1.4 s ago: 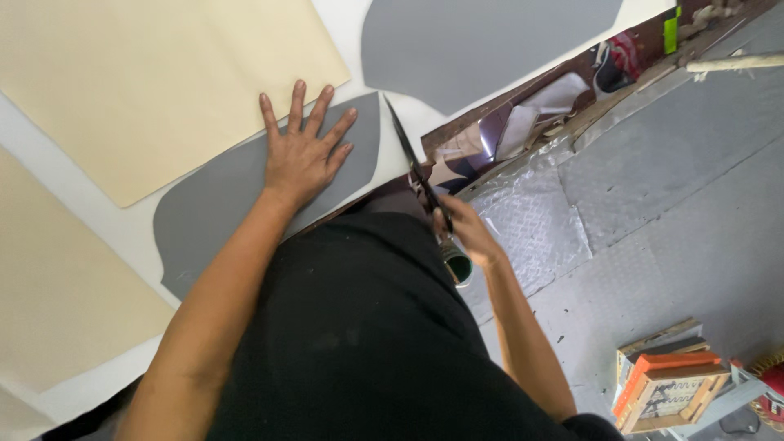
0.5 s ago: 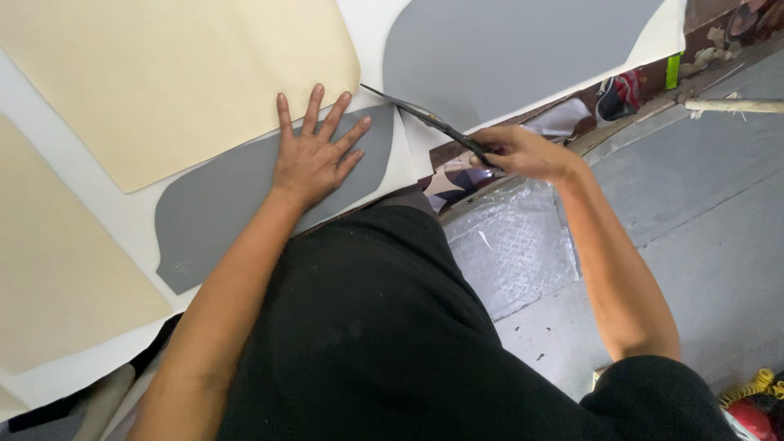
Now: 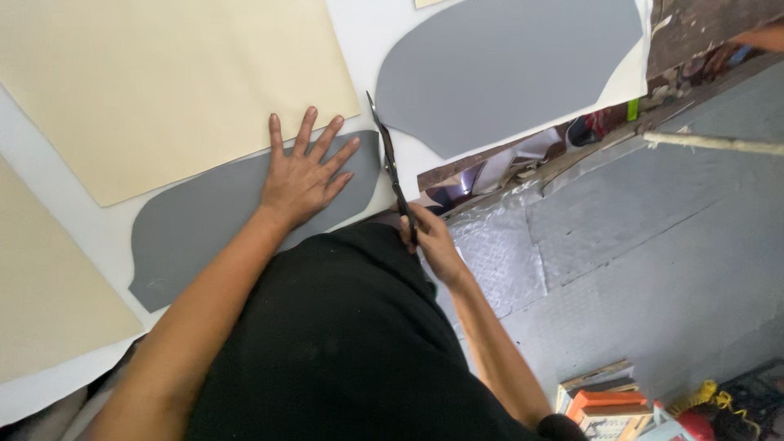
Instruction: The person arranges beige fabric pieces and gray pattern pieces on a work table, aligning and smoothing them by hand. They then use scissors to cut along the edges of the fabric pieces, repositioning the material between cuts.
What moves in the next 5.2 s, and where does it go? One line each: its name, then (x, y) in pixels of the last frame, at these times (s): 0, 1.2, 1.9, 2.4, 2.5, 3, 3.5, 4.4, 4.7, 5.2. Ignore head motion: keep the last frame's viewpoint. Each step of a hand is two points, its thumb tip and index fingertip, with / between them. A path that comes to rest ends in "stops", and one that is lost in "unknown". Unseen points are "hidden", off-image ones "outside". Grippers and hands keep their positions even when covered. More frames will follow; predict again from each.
black-handled tailor's scissors: (391, 165) (371, 61) outside outside outside outside (369, 8) (589, 31) (703, 35) (655, 11)
left hand: (352, 175)/(358, 139) (349, 180)/(356, 141) (349, 184)/(356, 145) (348, 184)/(354, 145) (347, 185)/(353, 146) (347, 186)/(351, 149) (344, 174)/(341, 135) (518, 47)/(518, 7) (552, 75)/(543, 37) (545, 80)/(536, 42)
right hand: (402, 219)/(392, 213) (369, 115)/(358, 119) (368, 12)/(356, 32) outside outside outside (368, 59)/(358, 66) (613, 77)/(589, 85) (745, 56)/(714, 69) (708, 26)/(675, 31)

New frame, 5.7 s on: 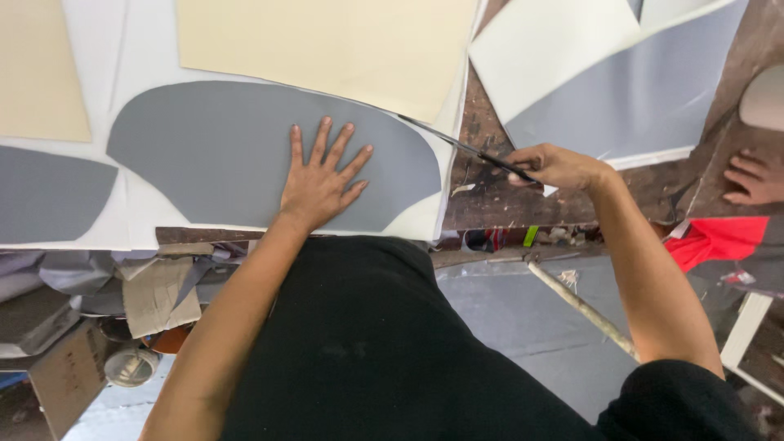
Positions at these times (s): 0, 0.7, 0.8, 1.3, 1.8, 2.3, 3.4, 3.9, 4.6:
black-handled tailor's scissors: (472, 151) (417, 121) (418, 117) (386, 105) (337, 93) (299, 85) (266, 89) outside outside
left hand: (367, 184)/(373, 146) (340, 174)/(321, 124) (342, 172)/(323, 122) (346, 173)/(328, 122) (348, 174)/(332, 124) (349, 172)/(332, 125) (350, 182)/(337, 137) (390, 65)/(384, 14) (393, 19)/outside
right hand: (501, 185)/(494, 169) (458, 156)/(454, 146) (461, 153)/(457, 144) (431, 131)/(428, 125) (389, 123)/(385, 116) (351, 110)/(349, 105) (327, 118)/(321, 115) (574, 16)/(557, 31) outside

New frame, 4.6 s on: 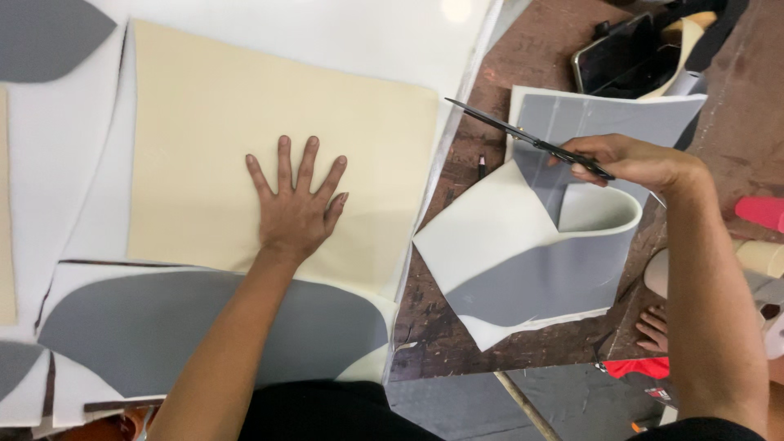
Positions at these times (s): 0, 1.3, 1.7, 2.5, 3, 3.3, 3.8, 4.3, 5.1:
black-handled tailor's scissors: (524, 136) (483, 90) (452, 85) (373, 73) (332, 63) (289, 53) (242, 42) (390, 50) (477, 239)
left hand: (346, 200)/(344, 162) (350, 200)/(349, 160) (352, 198)/(352, 159) (356, 198)/(357, 159) (357, 196)/(356, 156) (357, 197)/(357, 157) (355, 199)/(355, 158) (357, 194)/(356, 153) (175, 195)/(109, 154)
right hand: (564, 176)/(551, 168) (542, 123)/(537, 105) (511, 116)/(503, 101) (438, 110)/(434, 90) (401, 97)/(397, 83) (365, 96)/(362, 80) (325, 88)/(324, 69) (431, 111)/(426, 101) (412, 235)/(440, 224)

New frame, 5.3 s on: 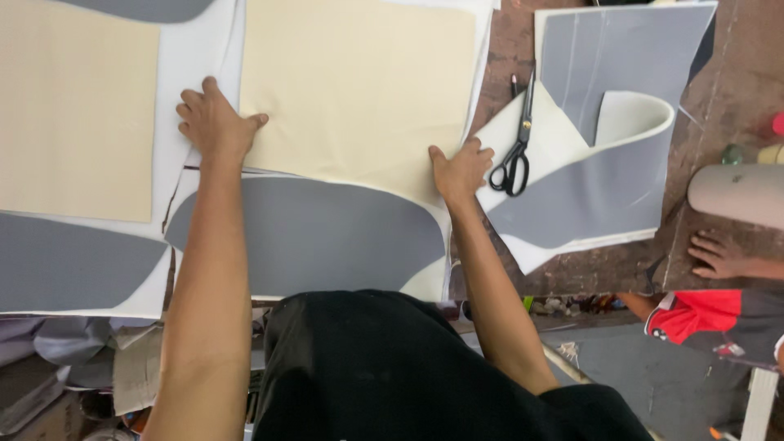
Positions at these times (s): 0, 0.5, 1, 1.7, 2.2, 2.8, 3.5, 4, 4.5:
black-handled tailor's scissors: (523, 132) (523, 132) (523, 132) (523, 132) (523, 132) (523, 132) (523, 132) (428, 177) (410, 196)
beige fabric panel on white foam: (358, 88) (373, 81) (474, 137) (330, 201) (327, 203) (612, 184) (512, 187) stops
wide rounded gray panel on white foam: (306, 239) (306, 239) (306, 239) (190, 208) (195, 213) hidden hidden hidden hidden
long curved gray panel on white foam: (594, 194) (594, 194) (594, 194) (594, 194) (594, 194) (594, 194) (495, 223) (437, 240) (433, 255)
white foam offcut: (539, 145) (539, 145) (539, 145) (539, 145) (539, 145) (539, 145) (539, 145) (409, 193) (402, 205)
left hand: (272, 116)/(209, 74) (284, 106)/(217, 55) (351, 118)/(347, 91) (224, 256)/(162, 233) (218, 254)/(142, 205) (487, 28)/outside (459, 161)/(447, 150) (362, 219)/(345, 218) (363, 213)/(352, 204)
right hand: (428, 145)/(473, 137) (465, 112)/(477, 92) (549, 153)/(570, 119) (424, 252)/(458, 240) (415, 244)/(440, 216) (654, 253)/(677, 243) (478, 202)/(502, 182) (405, 229)/(422, 204) (392, 247)/(402, 238)

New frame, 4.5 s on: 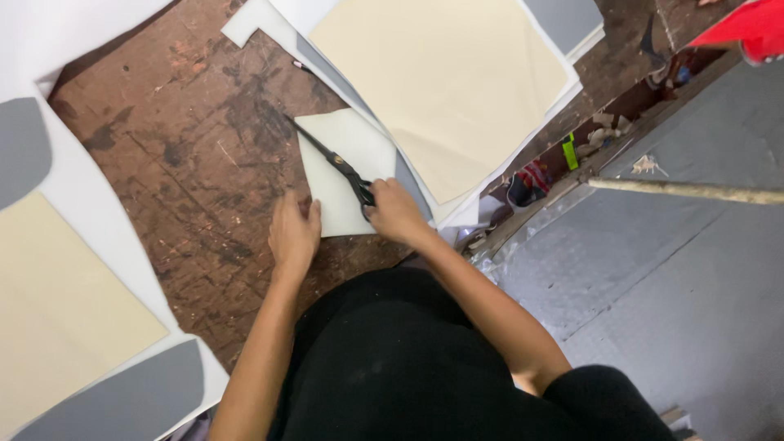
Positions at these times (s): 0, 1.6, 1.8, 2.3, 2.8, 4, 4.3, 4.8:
black-handled tailor's scissors: (336, 160) (432, 247) (421, 256) (398, 283) (389, 247) (398, 170) (399, 164) (391, 174)
long curved gray panel on white foam: (410, 190) (440, 111) stops
white foam offcut: (343, 172) (352, 154) (352, 154) (352, 154) (352, 154) (352, 154) (352, 154) (271, 250)
left hand: (319, 203)/(307, 202) (384, 53)/(388, 25) (374, 158)/(378, 133) (375, 172)/(378, 145) (375, 168)/(381, 141) (377, 181)/(369, 141) (374, 183)/(366, 142) (306, 280)/(286, 252)
right hand: (369, 211)/(374, 196) (431, 291)/(425, 286) (424, 303)/(412, 301) (397, 322)/(388, 310) (382, 288)/(374, 279) (387, 194)/(380, 200) (388, 186)/(380, 191) (392, 212)/(385, 200)

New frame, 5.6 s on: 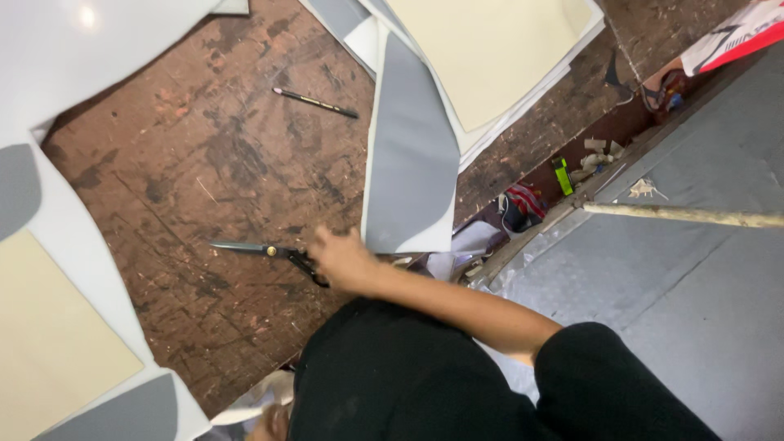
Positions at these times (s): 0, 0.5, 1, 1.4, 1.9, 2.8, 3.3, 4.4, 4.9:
black-handled tailor's scissors: (272, 251) (284, 256) (284, 256) (284, 256) (284, 256) (270, 287) (201, 367) (133, 386) (87, 420)
long curved gray panel on white foam: (410, 147) (405, 146) (368, 132) outside outside (450, 2) stops
left hand: (279, 393)/(272, 388) (344, 167)/(322, 140) (297, 148)/(319, 139) (283, 219)/(275, 207) (272, 319)/(261, 308) (152, 424)/(115, 434) (166, 393)/(95, 406) (165, 400)/(95, 415) (152, 402)/(84, 418)
right hand: (318, 267)/(314, 247) (422, 166)/(430, 157) (404, 153)/(392, 88) outside (490, 7)/outside (343, 276)/(338, 259) (273, 326)/(281, 321) (211, 339)/(215, 334) (161, 370)/(172, 360)

